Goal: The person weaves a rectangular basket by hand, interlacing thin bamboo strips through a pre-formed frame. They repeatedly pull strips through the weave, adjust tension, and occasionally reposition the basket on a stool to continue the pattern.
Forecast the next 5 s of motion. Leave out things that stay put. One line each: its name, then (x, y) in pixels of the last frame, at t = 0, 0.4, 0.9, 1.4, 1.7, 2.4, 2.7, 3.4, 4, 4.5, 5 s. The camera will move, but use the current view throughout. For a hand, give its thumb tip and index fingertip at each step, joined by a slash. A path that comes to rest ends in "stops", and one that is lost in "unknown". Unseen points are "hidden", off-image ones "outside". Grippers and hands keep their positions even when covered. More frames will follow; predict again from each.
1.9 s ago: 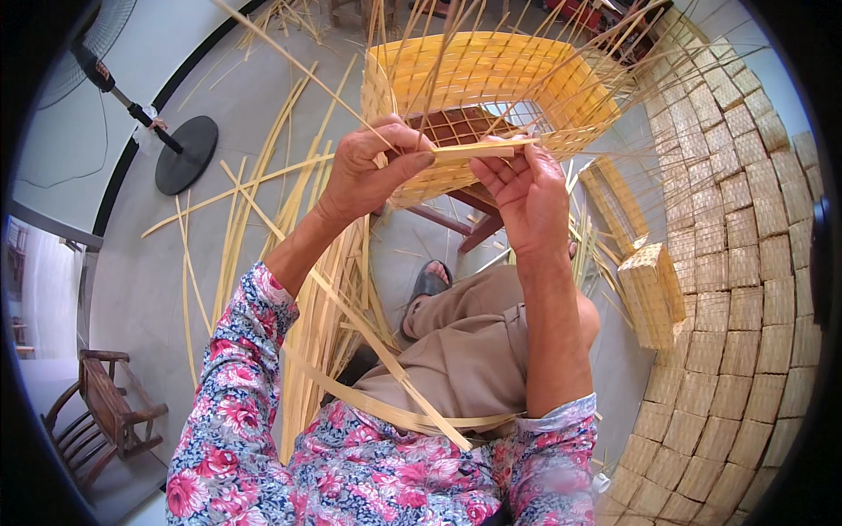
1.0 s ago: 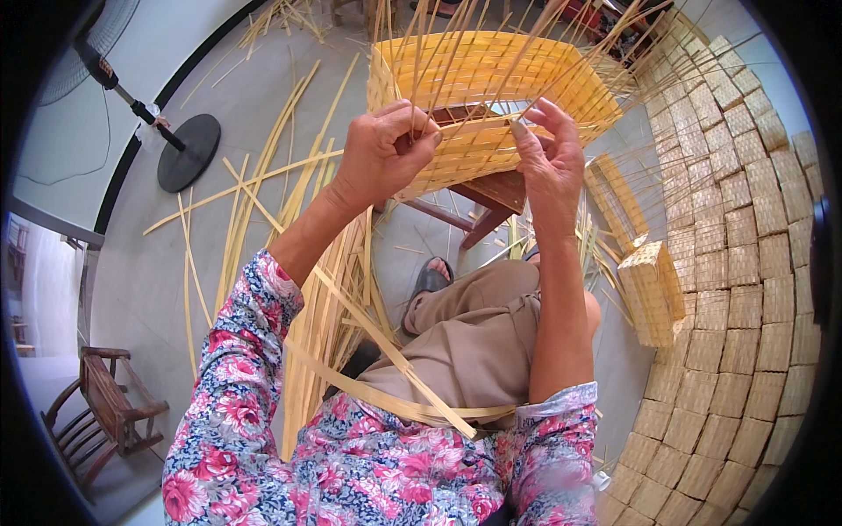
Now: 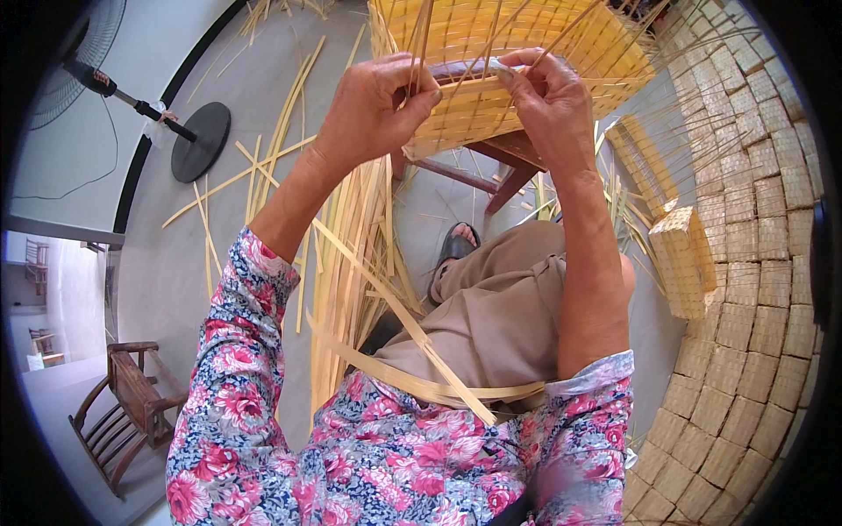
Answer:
tall woven bamboo basket: (500, 66) (517, 67) (522, 68) (534, 75) (536, 65) (535, 65) (519, 72) (498, 76) (309, 13) (366, 9) (366, 9)
long narrow bamboo strip: (382, 289) (382, 289) (382, 289) (382, 289) (382, 289) (382, 289) (382, 289) (382, 289) (357, 253) (380, 266) hidden
left hand: (435, 92)/(427, 96) (439, 94)/(430, 94) (399, 76)/(349, 45) (431, 44)/(380, 26) (420, 47)/(375, 29) (409, 38)/(391, 28) (380, 30)/(367, 25) (401, 43)/(392, 47) (256, 57)/(274, 67) (461, 86)/(455, 57) (486, 111)/(497, 81)
right hand: (505, 73)/(508, 63) (507, 79)/(513, 82) (489, 68)/(492, 72) (486, 63)/(486, 66) (483, 62)/(485, 56) (488, 67)/(488, 68) (534, 73)/(536, 49) (415, 222)/(422, 216) (397, 254)/(409, 241) (411, 258)/(418, 244) (656, 174)/(660, 174)

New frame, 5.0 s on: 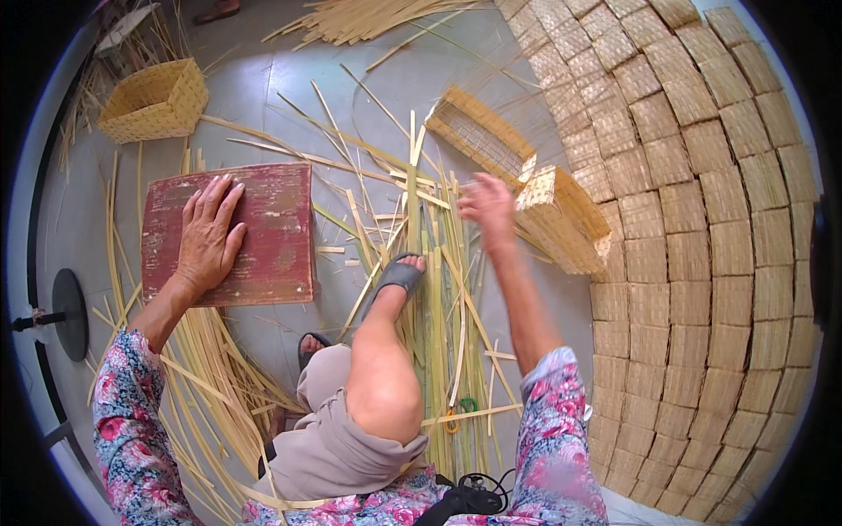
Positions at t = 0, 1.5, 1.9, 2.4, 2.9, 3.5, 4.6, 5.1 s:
shallow bamboo basket frame with spokes: (480, 134) (176, 232) (193, 226) (207, 221) stops
bundle of bamboo strips: hidden hidden hidden (254, 418) (254, 408) (188, 425) hidden (315, 507)
wide curved bamboo strip: (292, 502) (292, 502) (292, 502) (292, 502) (292, 502) (218, 451) (248, 417) (263, 420)
long narrow bamboo strip: hidden (240, 429) (240, 429) (240, 429) (234, 445) (204, 389) (204, 369) (209, 349)
left hand: (240, 223)/(239, 183) (226, 231)/(198, 210) (156, 310)/(167, 313) (256, 447)/(249, 442) (263, 432)/(256, 431) (207, 459)/(204, 458) unknown

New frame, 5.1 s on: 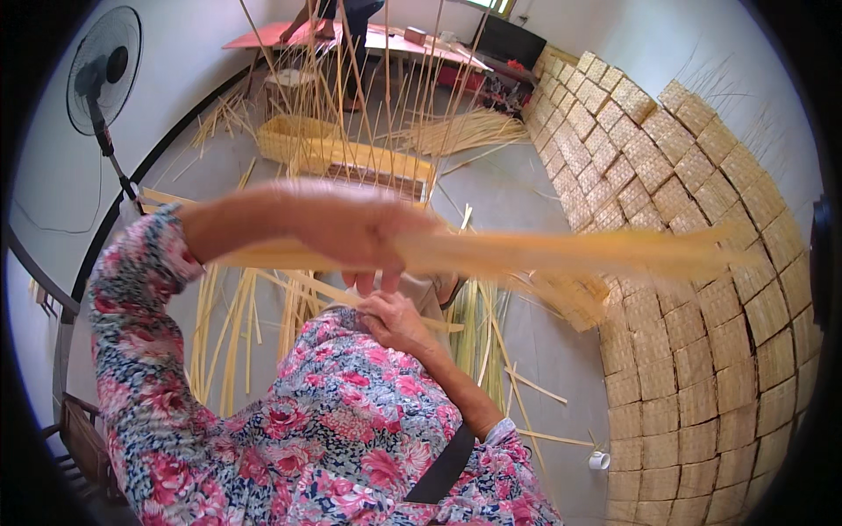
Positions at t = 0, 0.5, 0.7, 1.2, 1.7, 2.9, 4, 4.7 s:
bundle of bamboo strips: (428, 252) (348, 312) (343, 312) (375, 316) (322, 295) stops
long flat bamboo weaving strip: hidden hidden (433, 283) (459, 262) (460, 212) (336, 220) (345, 185) (344, 185)
wide curved bamboo strip: (345, 297) (342, 311) (341, 317) (338, 334) stops
left hand: (395, 267)/(431, 248) (328, 318)/(341, 306) (331, 317)/(347, 296) (334, 313)/(349, 293) (316, 213)/(301, 220) (307, 167)/(294, 149) (335, 148)/(341, 125) (397, 137)/(405, 121)
right hand: (367, 320)/(367, 309) (440, 370)/(430, 355) (476, 317)/(466, 312) (449, 270)/(438, 267) (554, 235)/(546, 231) (428, 209)/(427, 210) (377, 194)/(379, 194) (377, 194)/(380, 196)

